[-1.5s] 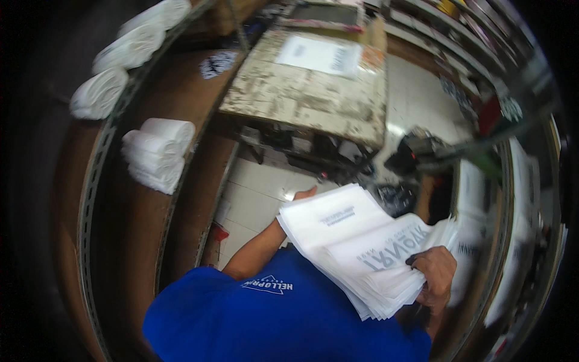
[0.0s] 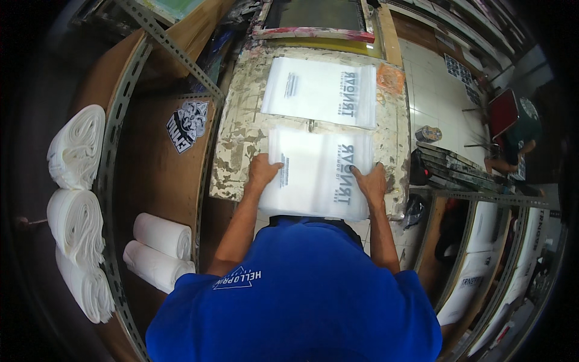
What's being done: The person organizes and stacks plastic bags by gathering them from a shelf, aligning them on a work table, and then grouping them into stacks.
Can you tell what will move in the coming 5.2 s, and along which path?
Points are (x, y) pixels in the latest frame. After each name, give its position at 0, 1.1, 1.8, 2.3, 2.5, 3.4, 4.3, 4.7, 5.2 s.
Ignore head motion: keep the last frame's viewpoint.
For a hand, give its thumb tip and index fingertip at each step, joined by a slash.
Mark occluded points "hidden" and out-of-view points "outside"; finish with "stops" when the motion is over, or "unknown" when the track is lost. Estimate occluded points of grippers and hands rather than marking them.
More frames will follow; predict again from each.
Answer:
stack of white printed plastic bags: (318, 174) (304, 135) (306, 129) (312, 113) (315, 93) (320, 88) (324, 88) (328, 81) (328, 81)
left hand: (280, 164)/(271, 162) (245, 132)/(242, 130) (250, 128)/(245, 121) (260, 96)/(257, 96) (272, 76)/(267, 78) (284, 74)/(276, 72) (290, 89)/(290, 71) (289, 87)/(288, 70) (326, 101)/(325, 87)
right hand: (354, 170)/(377, 165) (343, 161)/(358, 148) (342, 155)/(356, 145) (351, 119)/(359, 106) (356, 89)/(357, 78) (354, 78)/(360, 73) (310, 67)/(317, 62) (323, 109)/(325, 94) (397, 270)/(400, 272)

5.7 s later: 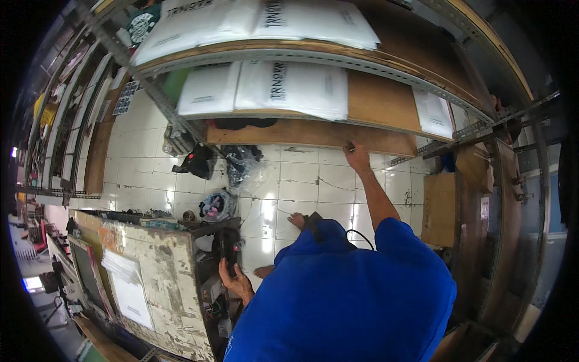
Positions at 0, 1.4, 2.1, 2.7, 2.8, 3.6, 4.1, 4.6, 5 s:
stack of white printed plastic bags: (434, 113) (435, 111) (435, 109) (438, 108) (437, 107) (438, 120) (442, 191) (339, 309) (227, 330)
left hand: (234, 266)/(223, 261) (405, 268)/(399, 271) (413, 260)/(407, 265) (416, 253)/(411, 259) (417, 252)/(411, 259) (412, 262)/(405, 266) (383, 275)/(382, 270) (303, 331)/(308, 310) (233, 349)/(228, 336)
right hand: (347, 150)/(349, 146) (428, 98)/(429, 94) (426, 77)/(425, 67) (431, 83)/(424, 72) (430, 83)/(421, 73) (445, 111)/(443, 103) (466, 186)/(458, 177) (368, 309)/(357, 330) (213, 343)/(210, 352)

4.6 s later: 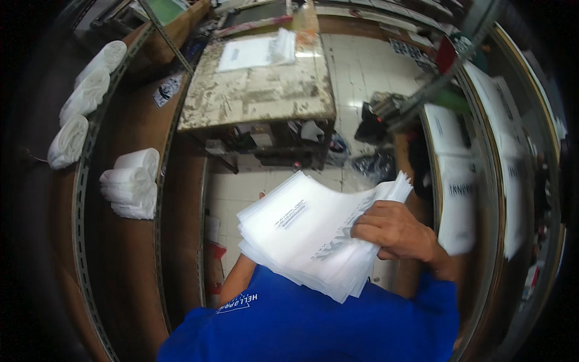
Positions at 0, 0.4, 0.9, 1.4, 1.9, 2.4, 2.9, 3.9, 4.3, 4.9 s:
stack of white printed plastic bags: (317, 233) (284, 109) (241, 73) (241, 76) (242, 77) (231, 50) (230, 48) (235, 42) (240, 32) (246, 39)
left hand: (264, 201)/(290, 207) (238, 123)/(250, 122) (210, 96)/(211, 91) (215, 71)/(215, 80) (221, 78)/(221, 78) (200, 62)/(198, 61) (201, 55)/(198, 54) (207, 47)/(206, 49) (219, 37)/(216, 40) (225, 43)/(224, 44)
right hand: (373, 245)/(358, 233) (310, 86)/(303, 78) (273, 67)/(270, 66) (276, 65)/(292, 61) (267, 69)/(273, 66) (264, 53)/(274, 44) (262, 49)/(273, 43) (260, 38)/(267, 35) (260, 22)/(263, 19) (267, 26)/(274, 24)

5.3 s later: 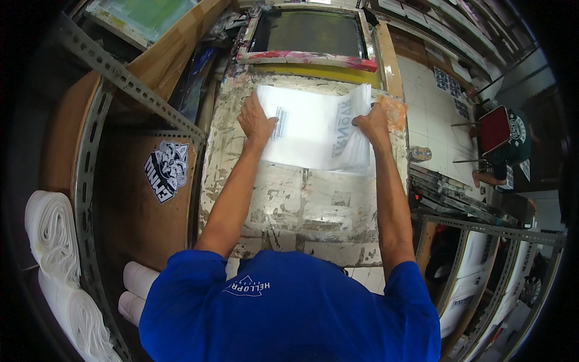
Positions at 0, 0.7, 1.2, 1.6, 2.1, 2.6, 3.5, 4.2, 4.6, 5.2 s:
stack of white printed plastic bags: (313, 127) (308, 126) (309, 126) (311, 127) (312, 128) (314, 130) (318, 129) (335, 131) (338, 132) (342, 128)
left hand: (274, 114)/(261, 98) (323, 126)/(321, 126) (318, 124)/(323, 123) (333, 147)/(335, 140) (277, 130)/(268, 118) (277, 133)/(257, 132) (279, 133)/(266, 122) (308, 122)/(291, 110) (310, 124)/(301, 112) (318, 120)/(306, 122)
right hand: (357, 119)/(370, 110) (340, 121)/(345, 116) (340, 124)/(349, 123) (339, 134)/(357, 107) (352, 133)/(358, 104) (357, 133)/(371, 105) (358, 136)/(372, 108) (359, 136)/(388, 116) (359, 134)/(379, 134) (354, 130)/(381, 129)

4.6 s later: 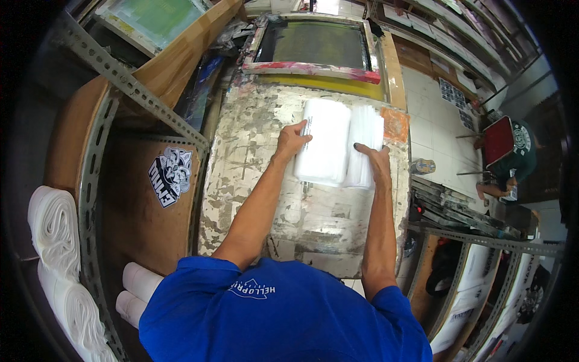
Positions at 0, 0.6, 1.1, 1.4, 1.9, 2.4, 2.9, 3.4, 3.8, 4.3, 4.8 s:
stack of white printed plastic bags: (338, 145) (342, 141) (326, 143) (328, 145) (329, 145) (319, 173) (328, 187) (327, 189) (322, 173) (319, 174) (318, 179)
left hand: (311, 137)/(303, 125) (319, 133)/(307, 135) (308, 136)/(301, 136) (306, 138)/(296, 137) (302, 156)/(285, 147) (302, 195)/(283, 176) (350, 221)/(352, 150) (359, 212)/(366, 150) (269, 167)/(285, 119) (292, 191)/(279, 174) (296, 213)/(261, 160)
right hand: (358, 147)/(380, 147) (354, 143)/(381, 142) (336, 149)/(368, 143) (345, 146)/(367, 145) (333, 175)/(376, 146) (313, 211)/(352, 178) (313, 216)/(354, 183) (316, 214)/(357, 183) (316, 211)/(357, 179) stops

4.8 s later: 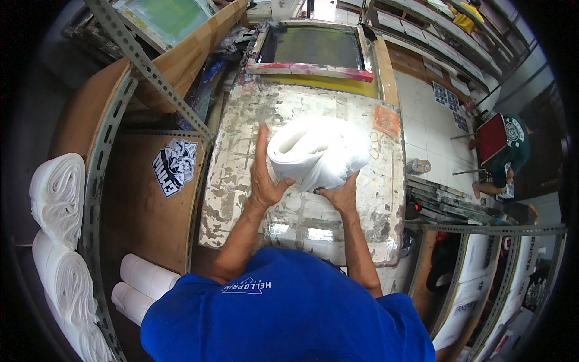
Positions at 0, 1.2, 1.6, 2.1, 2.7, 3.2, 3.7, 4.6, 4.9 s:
stack of white printed plastic bags: (318, 152) (320, 152) (318, 147) (319, 152) (309, 141) (303, 141) (313, 152) (317, 157) (319, 158)
rubber band: (375, 154) (375, 154) (375, 154) (375, 154) (375, 154) (373, 151) (352, 146) (296, 135) (330, 114)
left hand: (300, 175)/(269, 128) (275, 177)/(275, 147) (298, 166)/(281, 150) (327, 198)/(282, 152) (325, 168)/(278, 148) (316, 168)/(276, 143) (316, 177)/(275, 140) (312, 184)/(280, 150) (313, 183)/(283, 149)
right hand: (316, 189)/(352, 157) (319, 189)/(354, 158) (310, 184)/(346, 159) (306, 185)/(336, 171) (304, 191)/(318, 172) (368, 159)/(373, 151) (331, 126)/(331, 123) (277, 116)/(277, 124) (324, 106)/(300, 111)

